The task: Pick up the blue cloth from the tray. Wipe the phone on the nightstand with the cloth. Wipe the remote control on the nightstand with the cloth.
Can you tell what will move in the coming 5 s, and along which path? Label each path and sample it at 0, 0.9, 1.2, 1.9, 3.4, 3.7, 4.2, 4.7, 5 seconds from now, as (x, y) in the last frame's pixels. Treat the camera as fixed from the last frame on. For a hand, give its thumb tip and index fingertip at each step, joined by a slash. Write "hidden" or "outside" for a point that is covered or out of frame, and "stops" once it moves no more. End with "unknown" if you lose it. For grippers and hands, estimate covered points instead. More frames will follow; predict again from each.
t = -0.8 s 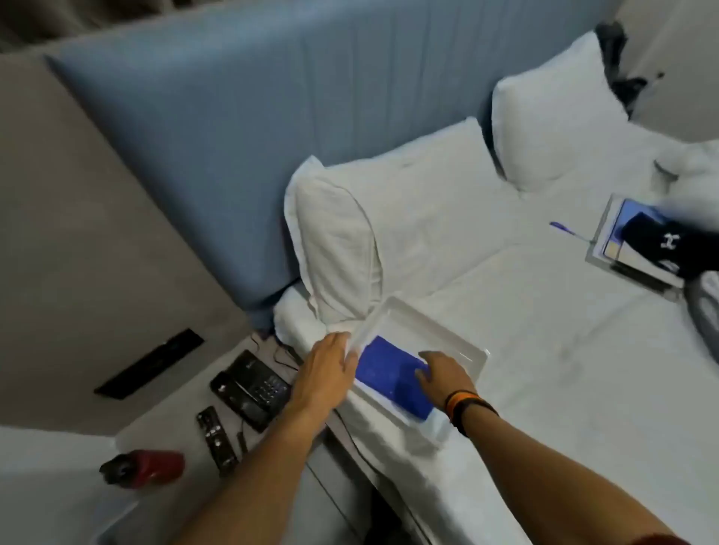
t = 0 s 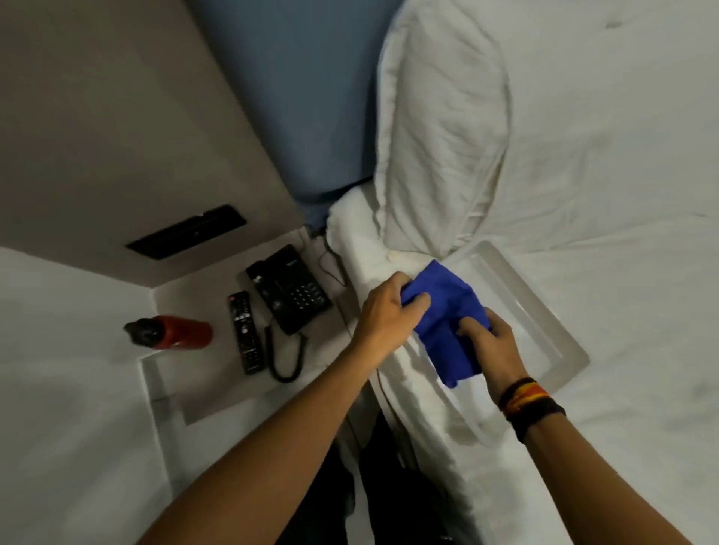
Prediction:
blue cloth: (447, 321) (256, 279) (252, 284) (287, 309) (304, 326) (304, 346) (262, 327) (275, 332) (219, 300)
left hand: (425, 296)/(415, 301) (257, 321)/(258, 317) (271, 315)/(275, 321) (252, 308)/(253, 304) (253, 311)/(252, 321) (257, 342)/(235, 342) (242, 343)/(234, 347) (248, 343)/(240, 345) (201, 338)/(253, 354)
right hand: (460, 326)/(460, 331) (269, 279)/(264, 267) (258, 296)/(247, 260) (293, 314)/(289, 299) (316, 350)/(294, 329) (308, 328)/(301, 315) (257, 301)/(249, 308) (266, 320)/(269, 314) (243, 307)/(217, 284)

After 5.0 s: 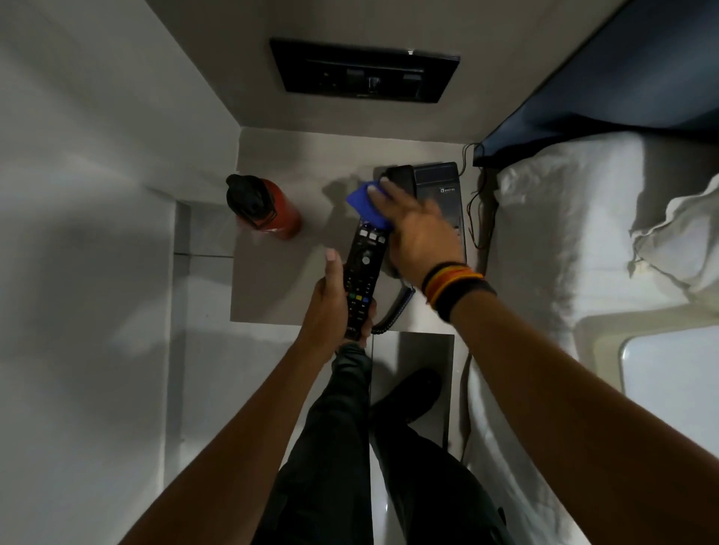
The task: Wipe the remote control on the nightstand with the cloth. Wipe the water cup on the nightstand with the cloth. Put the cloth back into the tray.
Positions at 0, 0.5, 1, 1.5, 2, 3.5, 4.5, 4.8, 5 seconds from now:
blue cloth: (368, 205) (390, 210) (375, 226) (373, 309) (398, 333) (312, 266) (371, 304) (398, 303) (447, 330)
black remote control: (364, 267) (345, 276) (338, 249) (358, 248) (343, 245) stops
red water bottle with black lid: (265, 207) (265, 207) (265, 207) (265, 207) (265, 207) (267, 221) (275, 217) (277, 226) (277, 226)
left hand: (331, 250)/(374, 297) (316, 267)/(365, 305) (293, 247)/(363, 276) (349, 244)/(360, 260) (336, 254)/(332, 258) (241, 155)/(238, 183) (290, 222)/(268, 184) (301, 259)/(256, 181) (365, 258)/(310, 137)
right hand: (394, 231)/(376, 180) (415, 225)/(391, 190) (390, 251)/(368, 221) (391, 327)/(362, 300) (409, 311)/(382, 285) (330, 311)/(307, 279) (389, 295)/(375, 271) (422, 288)/(409, 264) (468, 314)/(441, 276)

